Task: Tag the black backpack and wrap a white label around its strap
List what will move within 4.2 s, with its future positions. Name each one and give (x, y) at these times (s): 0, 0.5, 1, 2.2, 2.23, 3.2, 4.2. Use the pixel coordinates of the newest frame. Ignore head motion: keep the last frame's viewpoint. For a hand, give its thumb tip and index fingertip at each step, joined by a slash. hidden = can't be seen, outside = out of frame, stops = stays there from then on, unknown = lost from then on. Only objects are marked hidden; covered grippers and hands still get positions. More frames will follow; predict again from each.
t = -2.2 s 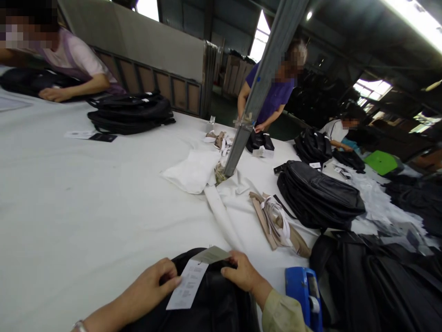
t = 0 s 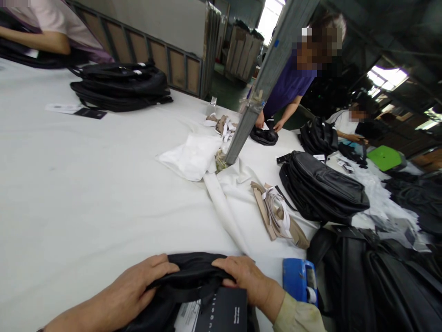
black backpack with hang tags: (190, 302) (191, 303) (190, 299) (176, 305) (175, 306) hidden outside
right hand: (222, 281)/(213, 270) (228, 270)/(220, 269) (222, 248)/(223, 255) (199, 281)/(203, 253) (200, 281)/(203, 253) unknown

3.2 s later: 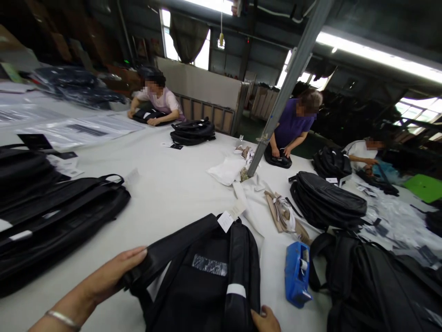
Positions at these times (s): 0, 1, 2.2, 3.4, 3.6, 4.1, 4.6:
black backpack with hang tags: hidden (200, 299) (201, 292) (197, 302) (201, 293) (195, 292) (200, 286)

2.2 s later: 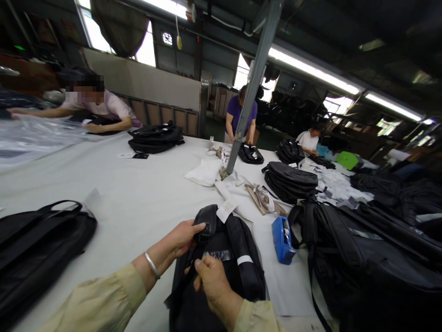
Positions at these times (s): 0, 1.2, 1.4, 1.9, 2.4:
black backpack with hang tags: (218, 272) (215, 281) (216, 274) (215, 270) (215, 268)
left hand: (210, 225)/(205, 227) (212, 217)/(207, 219) (212, 213)/(207, 215) (213, 204)/(209, 205) (215, 206)/(211, 206)
right hand: (196, 255)/(195, 265) (196, 259)/(203, 271) (198, 269)/(203, 279) (199, 240)/(194, 250) (194, 249)/(202, 243)

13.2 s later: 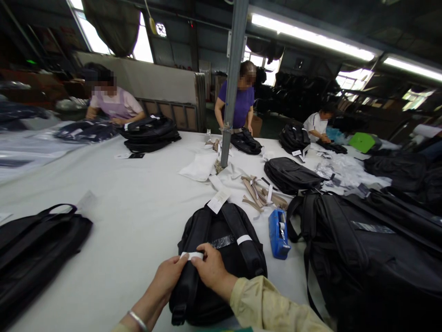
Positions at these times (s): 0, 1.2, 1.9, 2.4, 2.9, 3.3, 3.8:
white paper label strip: (193, 255) hidden hidden (196, 256) (192, 259) (197, 259) (202, 259)
piece of clear tape: hidden hidden (285, 251) (263, 239) (197, 260) (208, 259) (211, 257)
right hand: (193, 260)/(197, 251) (278, 230)/(274, 231) (285, 252)/(287, 255) (263, 241)/(262, 247) (199, 260)/(200, 264) (213, 258)/(212, 264) (217, 254)/(218, 256)

